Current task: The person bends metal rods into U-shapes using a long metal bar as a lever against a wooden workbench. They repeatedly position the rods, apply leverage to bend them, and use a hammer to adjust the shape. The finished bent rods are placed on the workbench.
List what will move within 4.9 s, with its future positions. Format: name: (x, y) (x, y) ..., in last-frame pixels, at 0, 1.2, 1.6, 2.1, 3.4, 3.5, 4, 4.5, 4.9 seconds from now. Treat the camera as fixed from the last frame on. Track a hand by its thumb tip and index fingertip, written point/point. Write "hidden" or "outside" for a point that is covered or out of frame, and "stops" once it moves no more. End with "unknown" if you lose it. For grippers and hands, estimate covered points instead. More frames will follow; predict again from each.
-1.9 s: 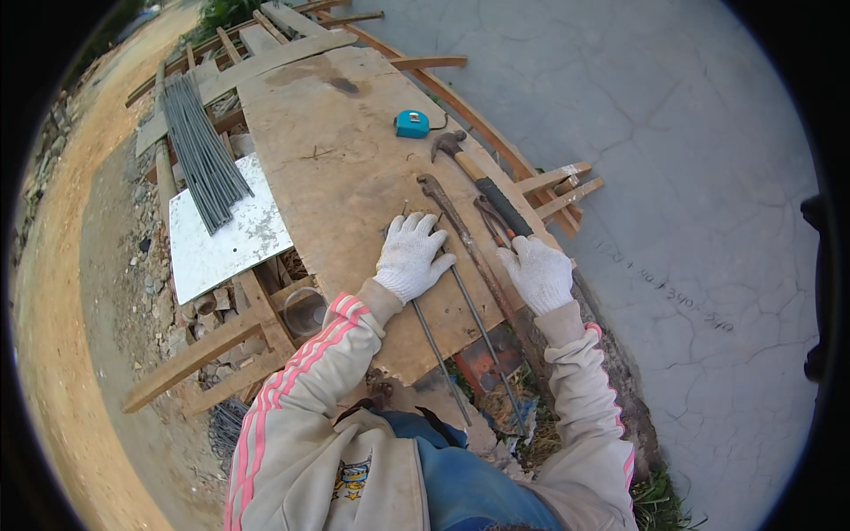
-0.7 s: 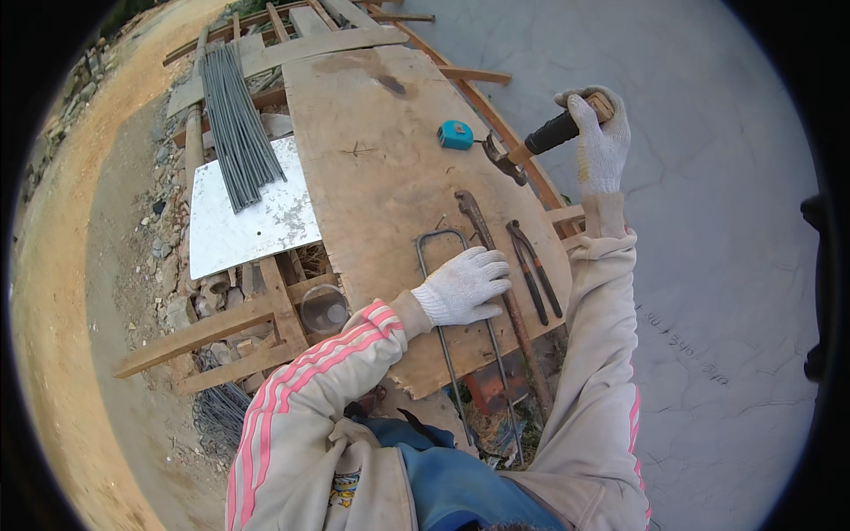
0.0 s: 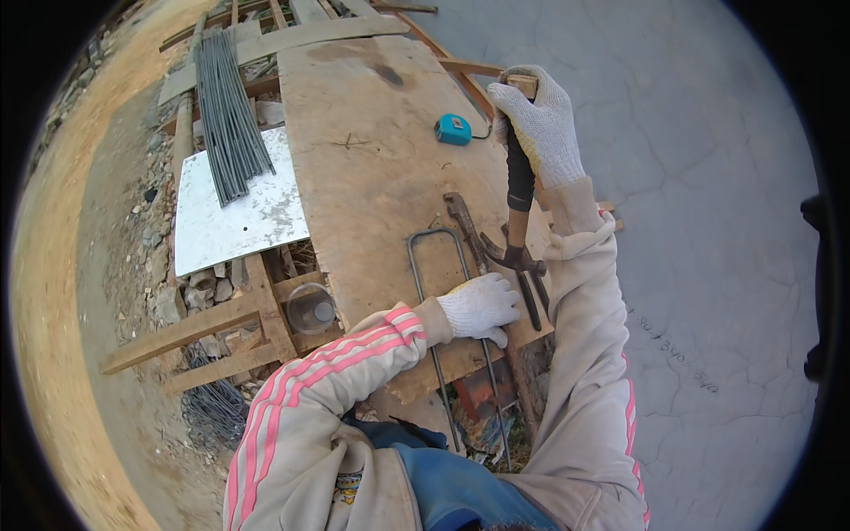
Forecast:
claw hammer with black-wrapped wooden handle: (519, 186) (502, 175) (498, 177) (501, 183) (670, 349) (675, 364) (551, 406) (539, 419) (540, 420)
left hand: (503, 344)/(504, 318) (501, 344)/(505, 321) (502, 341)/(506, 318) (503, 344)/(506, 318) (523, 300)/(529, 286) (531, 316)/(541, 304) (397, 238)/(382, 228) (413, 220)/(392, 213) (416, 219)/(397, 211)
right hand: (491, 85)/(499, 86) (483, 68)/(489, 70) (480, 72)/(483, 71) (483, 75)/(490, 73) (752, 271)/(746, 248) (753, 286)/(741, 264) (532, 416)/(543, 393) (521, 426)/(530, 413) (524, 424)/(536, 415)

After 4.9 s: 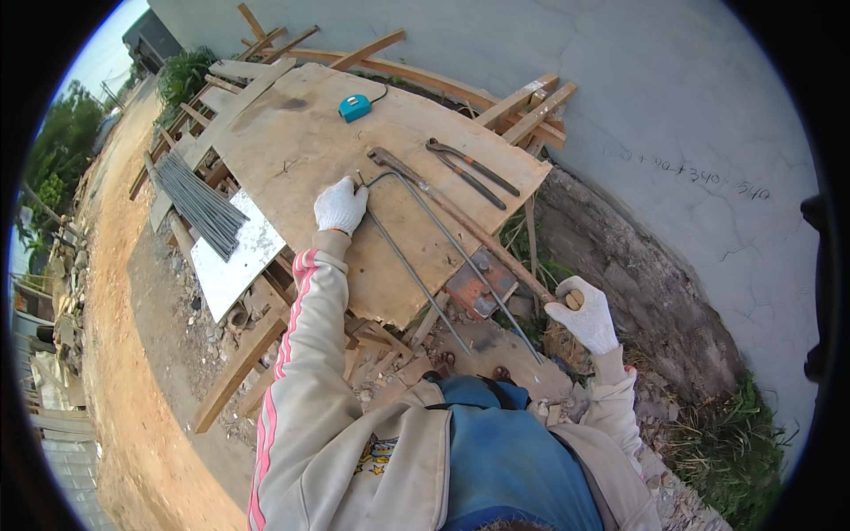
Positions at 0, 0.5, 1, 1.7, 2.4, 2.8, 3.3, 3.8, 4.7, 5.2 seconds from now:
claw hammer with black-wrapped wooden handle: (572, 300) (579, 300) (591, 339) (557, 360) (567, 367) (565, 372) (567, 371) (560, 361) (541, 348) (533, 346)
left hand: (366, 188)/(351, 192) (373, 187)/(360, 187) (371, 189)/(356, 190) (382, 211)/(376, 200) (391, 235)/(386, 225) (391, 230)/(384, 222) (391, 227)/(386, 218) (361, 185)/(368, 186) (396, 153)/(390, 152) (384, 153)/(376, 154)
right hand: (550, 309)/(562, 295) (556, 304)/(570, 298) (566, 336)/(576, 323) (535, 360)/(542, 352) (542, 368)/(549, 364) (541, 372)/(549, 369) (541, 374)/(550, 370) (536, 364)/(545, 360) (520, 348)/(532, 344) (515, 345)/(527, 342)

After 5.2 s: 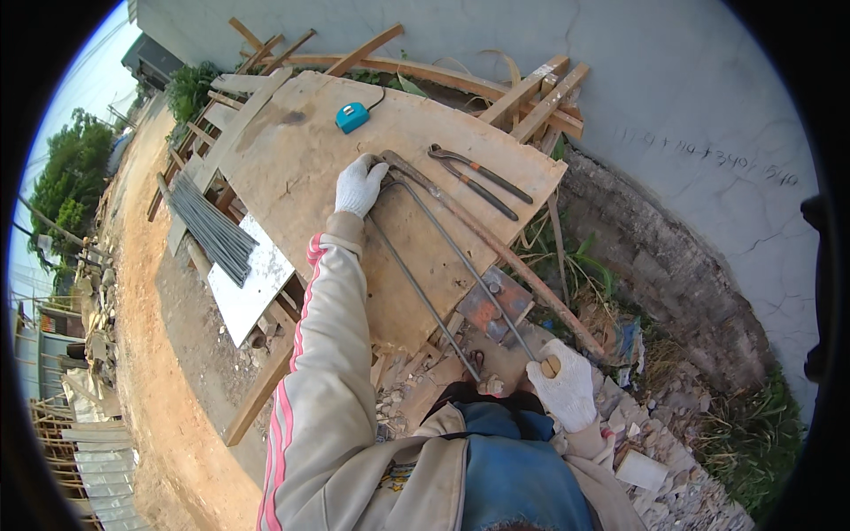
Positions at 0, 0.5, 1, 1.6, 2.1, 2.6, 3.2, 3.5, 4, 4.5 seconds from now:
claw hammer with black-wrapped wooden handle: (550, 366) (550, 366) (554, 365) (559, 361) (556, 364) (566, 366) (678, 403) (650, 277) (482, 207) (552, 272)
right hand: (531, 366)/(543, 361) (533, 365)/(542, 359) (536, 364)/(544, 356) (539, 363)/(547, 356) (538, 366)/(544, 356) (544, 368)/(551, 357) (753, 381)/(756, 335) (785, 296)/(789, 279) (590, 137)/(588, 129) (612, 324)/(613, 289)

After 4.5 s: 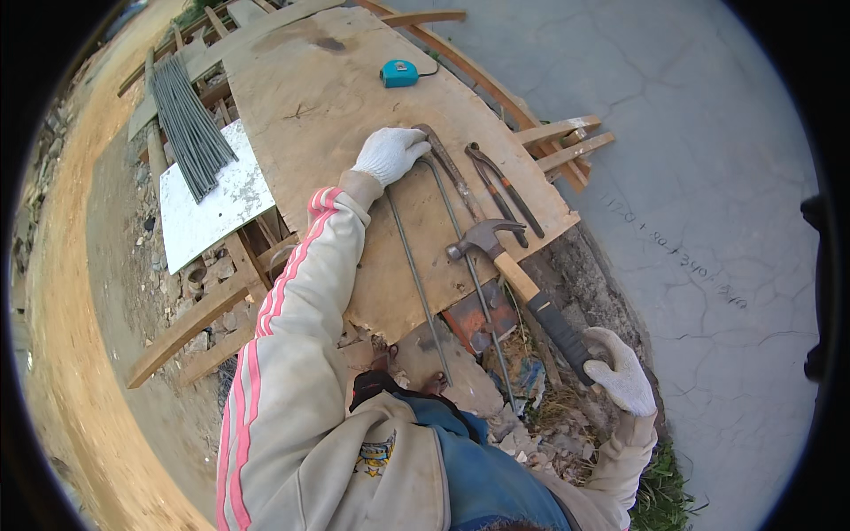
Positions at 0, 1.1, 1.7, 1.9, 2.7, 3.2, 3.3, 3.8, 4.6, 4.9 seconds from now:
claw hammer with black-wrapped wooden handle: (539, 304) (492, 193) (508, 184) (504, 187) (518, 172) (524, 173) (499, 189) (490, 191) (504, 183) (498, 183)
right hand: (583, 365)/(584, 336) (507, 244)/(522, 204) (515, 240)/(535, 198) (508, 242)/(527, 203) (513, 236)/(536, 195) (512, 236)/(539, 197) (500, 244)/(520, 205) (500, 240)/(518, 201) (511, 238)/(533, 201) (506, 235)/(525, 197)

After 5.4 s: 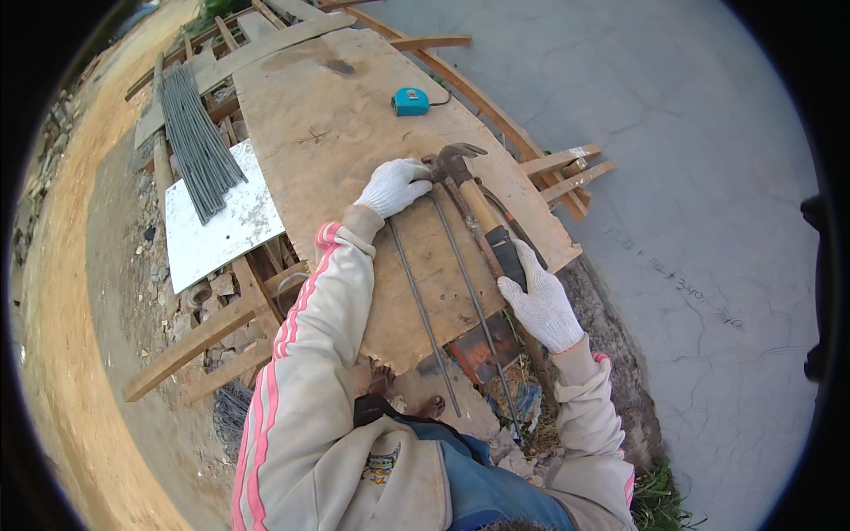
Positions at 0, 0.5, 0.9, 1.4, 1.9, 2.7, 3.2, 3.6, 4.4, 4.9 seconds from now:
claw hammer with black-wrapped wooden handle: (494, 232) (569, 353) (514, 382) (526, 375) (575, 386) (509, 335) (542, 231) (468, 135) (491, 135) (502, 155)
left hand: (428, 186)/(430, 180) (393, 186)/(378, 169) (395, 195)/(377, 191) (398, 191)/(381, 184) (417, 181)/(415, 167) (437, 184)/(440, 174) (418, 196)/(416, 179) (421, 199)/(427, 186) stops
right hand: (506, 275)/(524, 234) (542, 396)/(557, 387) (503, 424)/(515, 418) (505, 419)/(512, 413) (550, 432)/(570, 414) (542, 374)/(533, 338) (580, 211)/(581, 195) (446, 63)/(444, 80) (487, 72)/(489, 84) (510, 107)/(512, 107)

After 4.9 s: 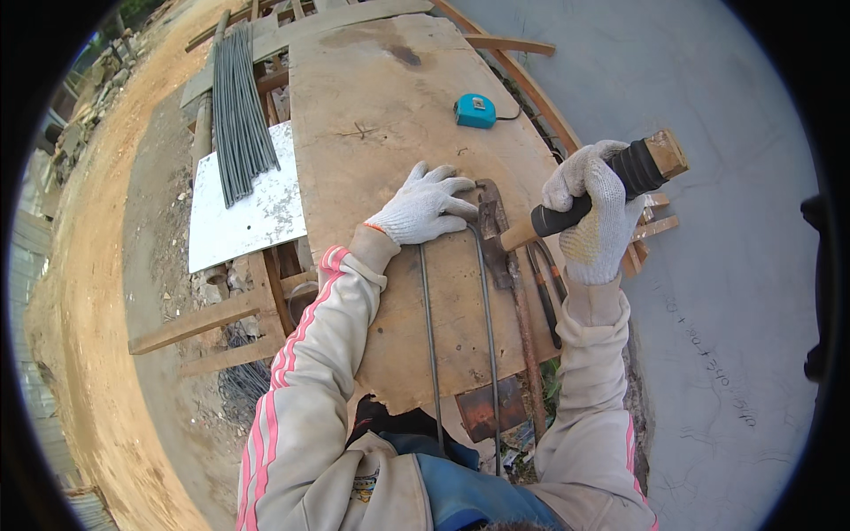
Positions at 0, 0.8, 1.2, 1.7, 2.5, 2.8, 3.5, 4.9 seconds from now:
claw hammer with black-wrapped wooden handle: (564, 215) (557, 220) (604, 341) (651, 398) (602, 422) (505, 461) (505, 457) (679, 420)
small metal nail: hidden hidden (512, 279) (513, 290) (420, 233) (418, 232) hidden hidden
left hand: (461, 226)/(470, 215) (460, 231)/(469, 218) (459, 222)/(470, 213) (482, 260)/(495, 212) (433, 273)/(427, 263) (429, 268)/(423, 257) (478, 276)/(475, 263) (503, 252)/(503, 243)
right hand: (588, 157)/(590, 156) (581, 161)/(584, 165) (689, 335)/(683, 327) (719, 389)/(713, 377) (570, 438)/(590, 414) (495, 470)/(511, 458) (492, 462)/(504, 459) (714, 452)/(739, 428)

